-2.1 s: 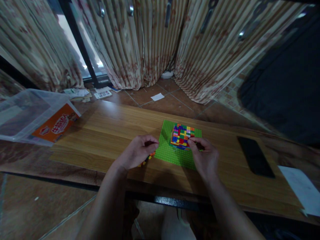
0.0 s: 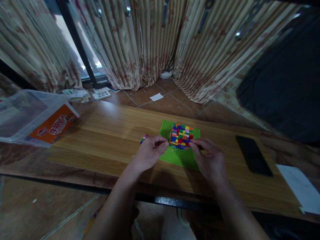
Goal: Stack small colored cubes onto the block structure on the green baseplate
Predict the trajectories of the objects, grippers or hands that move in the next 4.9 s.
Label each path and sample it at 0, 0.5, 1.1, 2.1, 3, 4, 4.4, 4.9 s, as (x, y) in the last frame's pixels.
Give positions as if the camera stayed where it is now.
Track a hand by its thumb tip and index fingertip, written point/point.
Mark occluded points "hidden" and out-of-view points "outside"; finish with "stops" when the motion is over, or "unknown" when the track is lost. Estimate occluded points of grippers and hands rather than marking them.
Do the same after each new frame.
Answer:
small purple cube: hidden hidden hidden hidden hidden (167, 150) (158, 146) (161, 148)
left hand: (171, 144)/(169, 149) (172, 148)/(171, 142) (171, 150)/(172, 145) (135, 144)/(139, 146) (141, 144)/(144, 147) (166, 151)/(168, 154) (157, 148)/(158, 148) (162, 151)/(161, 155)
right hand: (190, 144)/(188, 144) (185, 143)/(184, 145) (185, 144)/(182, 146) (188, 144)/(185, 143) (183, 147)/(179, 147) (171, 150)/(169, 150) (158, 161)/(152, 161) (165, 155)/(159, 151)

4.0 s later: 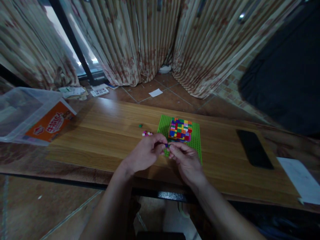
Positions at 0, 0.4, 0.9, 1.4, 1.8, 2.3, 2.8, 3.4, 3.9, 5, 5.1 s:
small purple cube: (166, 145) (157, 142) (160, 144) (171, 147) (189, 138) (184, 137) (184, 137) (184, 137) hidden hidden hidden
small green cube: (141, 125) (141, 125) (141, 125) (141, 125) (141, 125) (141, 125) (141, 125) hidden hidden (180, 141) (181, 141)
small green cube: (170, 146) hidden hidden hidden (155, 156) stops
left hand: (165, 146)/(168, 150) (156, 143)/(157, 144) (161, 147)/(161, 150) (170, 145)/(170, 149) (165, 141)/(165, 143) (162, 140)/(163, 141) (155, 136)/(156, 138) (140, 128)/(141, 126) (146, 127)/(148, 128) (182, 143)/(180, 137) (184, 143)/(182, 137)
right hand: (170, 146)/(168, 145) (158, 157)/(152, 156) (165, 151)/(159, 147) (173, 148)/(170, 148) (189, 140)/(188, 139) (185, 138)/(184, 137) (186, 138)/(184, 139) (186, 137)/(183, 139) (196, 135)/(193, 134) (180, 145)/(179, 142) (182, 145)/(179, 142)

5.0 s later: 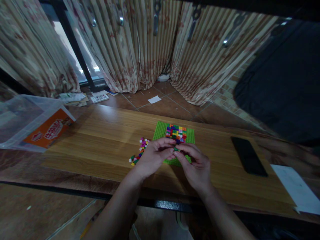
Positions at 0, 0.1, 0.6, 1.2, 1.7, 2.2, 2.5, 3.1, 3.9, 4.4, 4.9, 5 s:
small green cube: (175, 149) (176, 149) (183, 137) (183, 136) (183, 135) (183, 134) (183, 135) (184, 135) hidden hidden hidden hidden
small green cube: (151, 163) (151, 163) (151, 163) (151, 163) (151, 163) (151, 163) (151, 163) (151, 163) (151, 163) (151, 163) (164, 153) (166, 151)
left hand: (178, 151)/(176, 144) (179, 151)/(178, 145) (162, 143)/(161, 134) (168, 149)/(171, 139) (168, 150)/(171, 138) (167, 150)/(170, 137) (166, 151)/(171, 139) (164, 150)/(171, 138) (137, 156)/(139, 157) (129, 157)/(134, 158) (130, 151)/(134, 154) (131, 146)/(136, 149)
right hand: (176, 153)/(174, 149) (177, 152)/(175, 150) (186, 139)/(183, 138) (185, 139)/(182, 138) (185, 136)/(186, 136) (183, 135)/(186, 135) (182, 135)/(186, 135) (183, 136)/(185, 136) (193, 135)/(192, 138) (169, 157)/(166, 157) (152, 165)/(150, 167) (151, 164)/(149, 168)

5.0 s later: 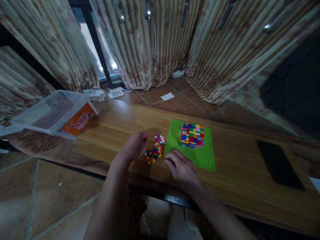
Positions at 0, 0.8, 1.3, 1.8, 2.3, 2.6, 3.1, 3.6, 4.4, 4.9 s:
small green cube: (182, 148) (202, 134) (202, 134) (200, 135) (203, 137) (199, 136) (206, 135) (199, 134) (202, 133) (202, 133)
left hand: (147, 140)/(151, 143) (158, 140)/(162, 145) (159, 139)/(161, 143) (150, 137)/(155, 132) (149, 137)/(155, 133) (149, 137)/(155, 134) (150, 136)/(156, 134) stops
right hand: (166, 159)/(163, 162) (205, 137)/(201, 135) (203, 136)/(200, 137) (202, 137)/(200, 137) (203, 138)/(203, 138) (201, 137)/(199, 138) (207, 136)/(204, 137) (200, 135)/(197, 135) (200, 133)/(203, 133) (204, 132)/(205, 135)

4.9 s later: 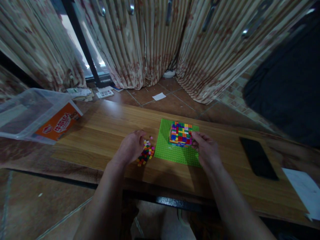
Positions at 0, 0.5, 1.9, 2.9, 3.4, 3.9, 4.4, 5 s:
small green cube: hidden hidden hidden (166, 143) (170, 145) (191, 137) stops
left hand: (141, 138)/(147, 136) (139, 139)/(145, 137) (137, 139)/(143, 140) (166, 143)/(163, 152) (168, 143)/(161, 152) (145, 138)/(142, 145) (141, 141)/(137, 150) (138, 144)/(136, 152)
right hand: (193, 132)/(194, 135) (176, 148)/(174, 148) (150, 158)/(147, 158) (169, 147)/(165, 145) (171, 148)/(167, 148) (194, 139)/(191, 138) (189, 138)/(187, 137) (191, 137)/(189, 136)

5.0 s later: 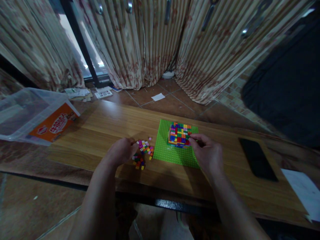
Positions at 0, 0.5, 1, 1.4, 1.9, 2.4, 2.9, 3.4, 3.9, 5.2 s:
left hand: (136, 145)/(134, 154) (136, 145)/(135, 153) (137, 146)/(134, 154) (137, 150)/(134, 154) (133, 151)/(135, 155) (131, 147)/(134, 153) (133, 145)/(135, 152) (135, 144)/(136, 151) stops
right hand: (190, 138)/(189, 137) (188, 136)/(188, 138) (186, 136)/(189, 137) (193, 133)/(194, 137) (150, 155)/(145, 154) (148, 157)/(145, 159) (147, 158)/(144, 157) (147, 158)/(144, 156) (149, 154)/(145, 154) (189, 136)/(187, 136)

